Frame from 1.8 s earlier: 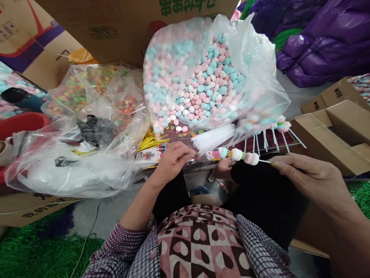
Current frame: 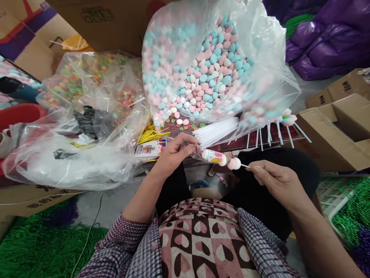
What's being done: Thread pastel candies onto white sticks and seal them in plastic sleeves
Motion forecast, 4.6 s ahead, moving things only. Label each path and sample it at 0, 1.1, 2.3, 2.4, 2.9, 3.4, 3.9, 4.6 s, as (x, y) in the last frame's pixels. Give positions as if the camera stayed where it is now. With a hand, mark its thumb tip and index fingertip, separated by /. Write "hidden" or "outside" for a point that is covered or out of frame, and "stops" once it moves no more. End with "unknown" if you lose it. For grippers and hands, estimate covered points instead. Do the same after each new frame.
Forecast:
pastel candy skewer on white stick: (227, 161) (200, 144) (194, 141) (194, 140) (189, 142) (194, 138) (191, 142) (190, 146)
clear printed plastic sleeve: (205, 154) (180, 126) (172, 122) (172, 121) (172, 116) (179, 121) (171, 125) (176, 136)
left hand: (196, 146)/(198, 144) (192, 116)/(193, 120) (174, 118)/(182, 117) (174, 118)/(181, 118) (187, 125)/(188, 131) (186, 129)/(189, 120) (185, 126)/(190, 131) (179, 124)/(183, 124)
right hand: (250, 167)/(244, 169) (216, 155)/(213, 161) (207, 152)/(206, 156) (207, 152)/(205, 156) (205, 152)/(201, 160) (207, 153)/(204, 155) (207, 152)/(205, 156) (203, 155)/(203, 156)

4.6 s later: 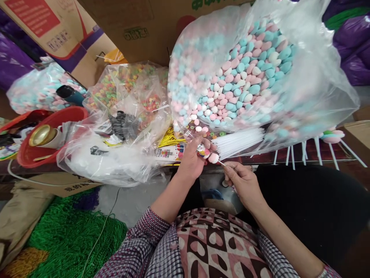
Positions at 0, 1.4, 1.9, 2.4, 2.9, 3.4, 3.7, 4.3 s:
clear printed plastic sleeve: (197, 144) (191, 141) (195, 140) (191, 142) (195, 140) (192, 138) (198, 137) (197, 140)
left hand: (202, 133)/(205, 133) (193, 130)/(197, 129) (197, 132)/(200, 132) (181, 126)/(189, 127) (204, 131)/(200, 126) (209, 136)/(208, 132) (215, 146)/(212, 136) (208, 141)/(210, 141)
right hand: (223, 166)/(222, 167) (223, 169)/(220, 174) (224, 169)/(222, 165) (222, 168)/(221, 165) (225, 169)/(223, 164) (220, 169)/(217, 167) (224, 167)/(219, 168) (221, 169)/(219, 165)

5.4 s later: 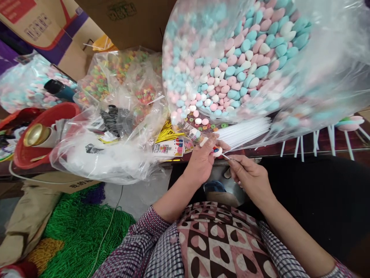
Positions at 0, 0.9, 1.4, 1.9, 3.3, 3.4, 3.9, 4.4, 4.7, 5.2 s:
pastel candy skewer on white stick: (212, 147) (215, 139) (218, 141) (219, 143) (219, 146) (219, 146) (219, 145) (223, 142) (226, 143) (227, 140)
clear printed plastic sleeve: (201, 137) (209, 129) (218, 134) (217, 135) (219, 139) (219, 139) (217, 136) (226, 131) (228, 135) (232, 128)
left hand: (212, 132)/(216, 135) (225, 147)/(222, 141) (222, 147)/(223, 154) (223, 151)/(223, 159) (224, 154)/(223, 161) (223, 153)/(223, 161) (224, 157)/(223, 156) (224, 156)/(224, 151) (223, 152)/(223, 157) (228, 150)/(226, 146)
right hand: (229, 160)/(225, 160) (223, 161)/(217, 160) (230, 150)/(225, 146) (230, 151)/(226, 145) (230, 154)/(223, 150) (228, 154)/(222, 149) (227, 150)/(225, 152) (230, 155)/(228, 154) (230, 152)/(230, 153) (235, 152)/(234, 152)

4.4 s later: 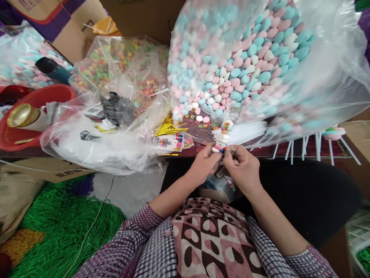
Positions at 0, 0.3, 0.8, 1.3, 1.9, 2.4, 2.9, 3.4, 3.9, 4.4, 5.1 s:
pastel candy skewer on white stick: (222, 140) (225, 141) (226, 139) (228, 140) (229, 143) (228, 144) (228, 141) (225, 140) (227, 140) (225, 141) (224, 140)
clear printed plastic sleeve: (226, 130) (227, 133) (232, 127) (234, 128) (237, 137) (232, 136) (231, 135) (228, 133) (230, 134) (230, 133) (227, 130)
left hand: (222, 153)/(222, 149) (222, 149)/(221, 154) (226, 148)/(224, 144) (223, 149)/(225, 144) (225, 150)/(224, 145) (224, 147)/(225, 156) (229, 150)/(224, 153) (224, 147)/(224, 154) (226, 146)/(228, 147) (226, 146)/(228, 142) (226, 148)/(224, 153)
right hand: (227, 153)/(225, 152) (227, 150)/(228, 151) (233, 151)/(232, 150) (229, 149)/(227, 149) (228, 156)/(230, 160) (231, 154)/(232, 156) (232, 151)/(229, 151) (231, 155)/(228, 155) (229, 149)/(229, 147) (231, 150)/(229, 150) (233, 151)/(232, 148)

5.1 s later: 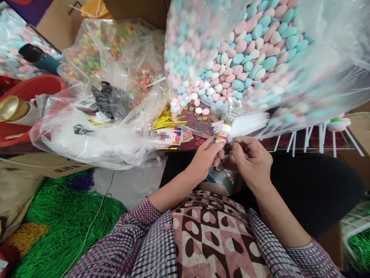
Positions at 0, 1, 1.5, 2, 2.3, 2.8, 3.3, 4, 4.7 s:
pastel candy skewer on white stick: (224, 133) (225, 134) (225, 134) (226, 137) (229, 136) (227, 135) (229, 136) (223, 132) (231, 136)
clear printed plastic sleeve: (228, 122) (229, 123) (229, 126) (231, 129) (233, 126) (230, 126) (232, 128) (226, 124) (235, 128)
left hand: (226, 141)/(224, 146) (228, 143)/(228, 142) (228, 143)/(227, 139) unknown
right hand: (234, 144)/(232, 141) (230, 143)/(227, 141) (231, 143)/(228, 144) (229, 149)/(228, 152) (234, 147)/(232, 147) (236, 145)/(233, 142) (233, 145)/(232, 144) (224, 159)/(223, 163) (230, 147)/(233, 145)

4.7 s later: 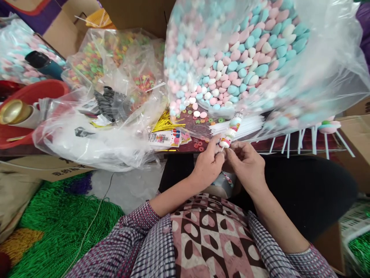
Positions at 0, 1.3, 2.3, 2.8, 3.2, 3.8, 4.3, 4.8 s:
pastel candy skewer on white stick: (228, 138) (229, 140) (230, 139) (231, 140) (233, 140) (227, 134) (218, 128) (218, 129)
clear printed plastic sleeve: (232, 130) (236, 136) (234, 132) (234, 134) (236, 134) (228, 126) (216, 119) (215, 123)
left hand: (221, 154)/(224, 136) (223, 147)/(220, 136) (227, 155)/(225, 137) (226, 158)/(224, 138) (229, 160)/(227, 141) (231, 149)/(222, 128) (223, 141)/(213, 121) (217, 140)/(215, 130)
right hand: (227, 148)/(230, 147) (228, 156)/(227, 158) (229, 148)/(227, 145) (232, 148)/(231, 151) (232, 147)/(230, 147) (247, 148)/(245, 148) (220, 153)/(222, 146) (222, 149)/(219, 151)

